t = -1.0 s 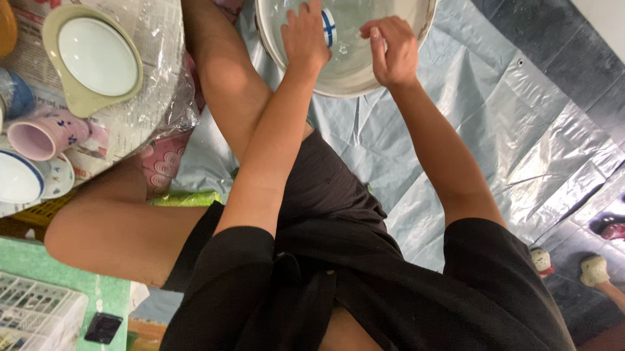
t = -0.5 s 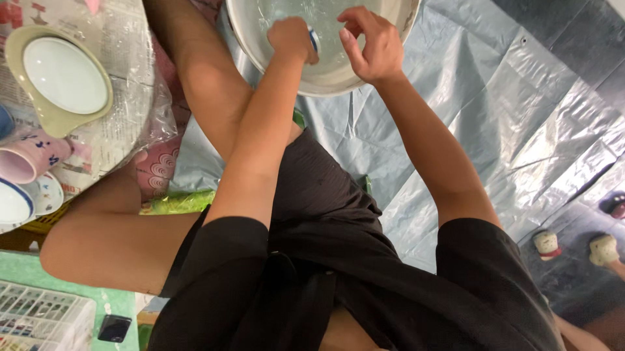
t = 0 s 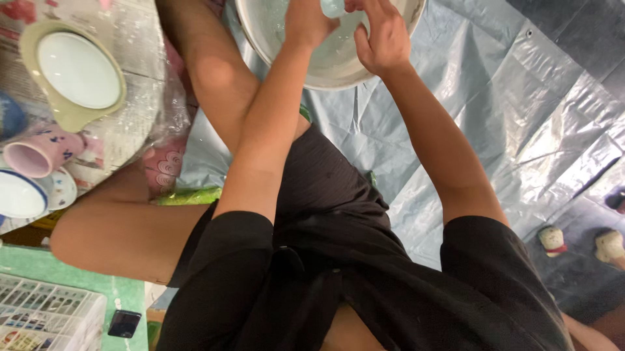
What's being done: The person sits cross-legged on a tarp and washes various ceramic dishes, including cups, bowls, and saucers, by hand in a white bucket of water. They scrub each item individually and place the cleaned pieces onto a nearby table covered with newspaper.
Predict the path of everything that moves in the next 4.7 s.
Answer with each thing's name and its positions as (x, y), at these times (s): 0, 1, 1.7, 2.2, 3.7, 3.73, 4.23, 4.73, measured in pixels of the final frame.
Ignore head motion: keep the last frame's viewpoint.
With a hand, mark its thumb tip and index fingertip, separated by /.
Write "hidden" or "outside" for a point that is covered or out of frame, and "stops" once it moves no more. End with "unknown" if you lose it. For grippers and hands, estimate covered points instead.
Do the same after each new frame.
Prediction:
small white cup with blue stripes: (332, 7) (339, 3) (323, 31) outside (326, 8) (327, 8) (323, 3) outside
left hand: (336, 22)/outside (343, 32)/outside (318, 53)/(303, 20) (330, 15)/outside (311, 25)/outside (312, 24)/outside (332, 28)/outside (298, 72)/(264, 24)
right hand: (363, 26)/(351, 6) (359, 36)/(336, 25) (375, 19)/(360, 7) (377, 21)/(361, 6) (381, 10)/outside (381, 9)/outside (344, 20)/outside outside

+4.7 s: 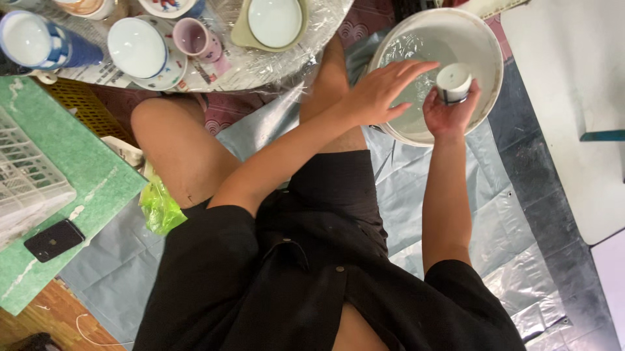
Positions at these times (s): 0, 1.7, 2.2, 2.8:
left hand: (409, 106)/(433, 61) (329, 114)/(334, 100) (325, 124)/(326, 105) (314, 117)/(310, 99)
right hand: (479, 80)/(448, 78) outside (285, 40)/outside (281, 33)/(289, 5)

